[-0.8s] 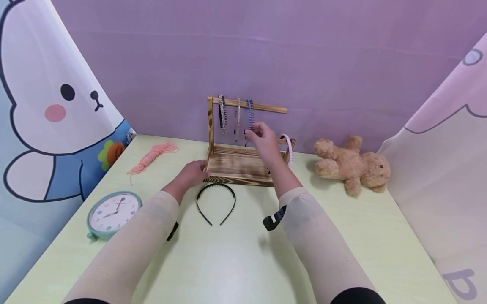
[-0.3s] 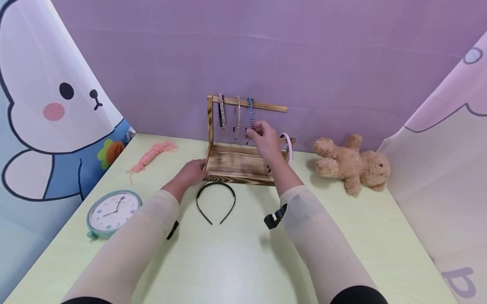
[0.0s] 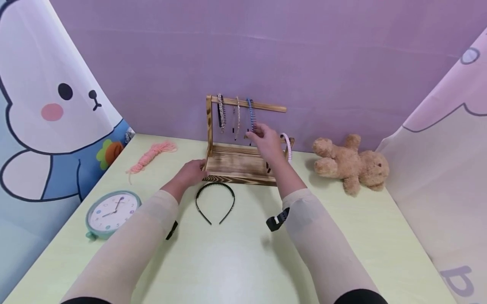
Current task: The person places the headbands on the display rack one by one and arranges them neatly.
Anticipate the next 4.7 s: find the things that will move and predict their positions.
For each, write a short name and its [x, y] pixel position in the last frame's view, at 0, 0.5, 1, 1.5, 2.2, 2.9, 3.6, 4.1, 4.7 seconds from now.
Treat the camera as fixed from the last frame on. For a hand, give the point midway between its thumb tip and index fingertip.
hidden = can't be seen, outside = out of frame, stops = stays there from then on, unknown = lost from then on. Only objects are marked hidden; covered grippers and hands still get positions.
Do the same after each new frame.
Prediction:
black rhinestone headband: [215, 198] [215, 198] [215, 198] [239, 204] [244, 203] [252, 185] [296, 117] [303, 104] [275, 105]
right hand: [247, 127] [253, 134] [225, 205] [238, 208] [229, 216] [246, 186] [297, 127] [301, 113] [275, 115]

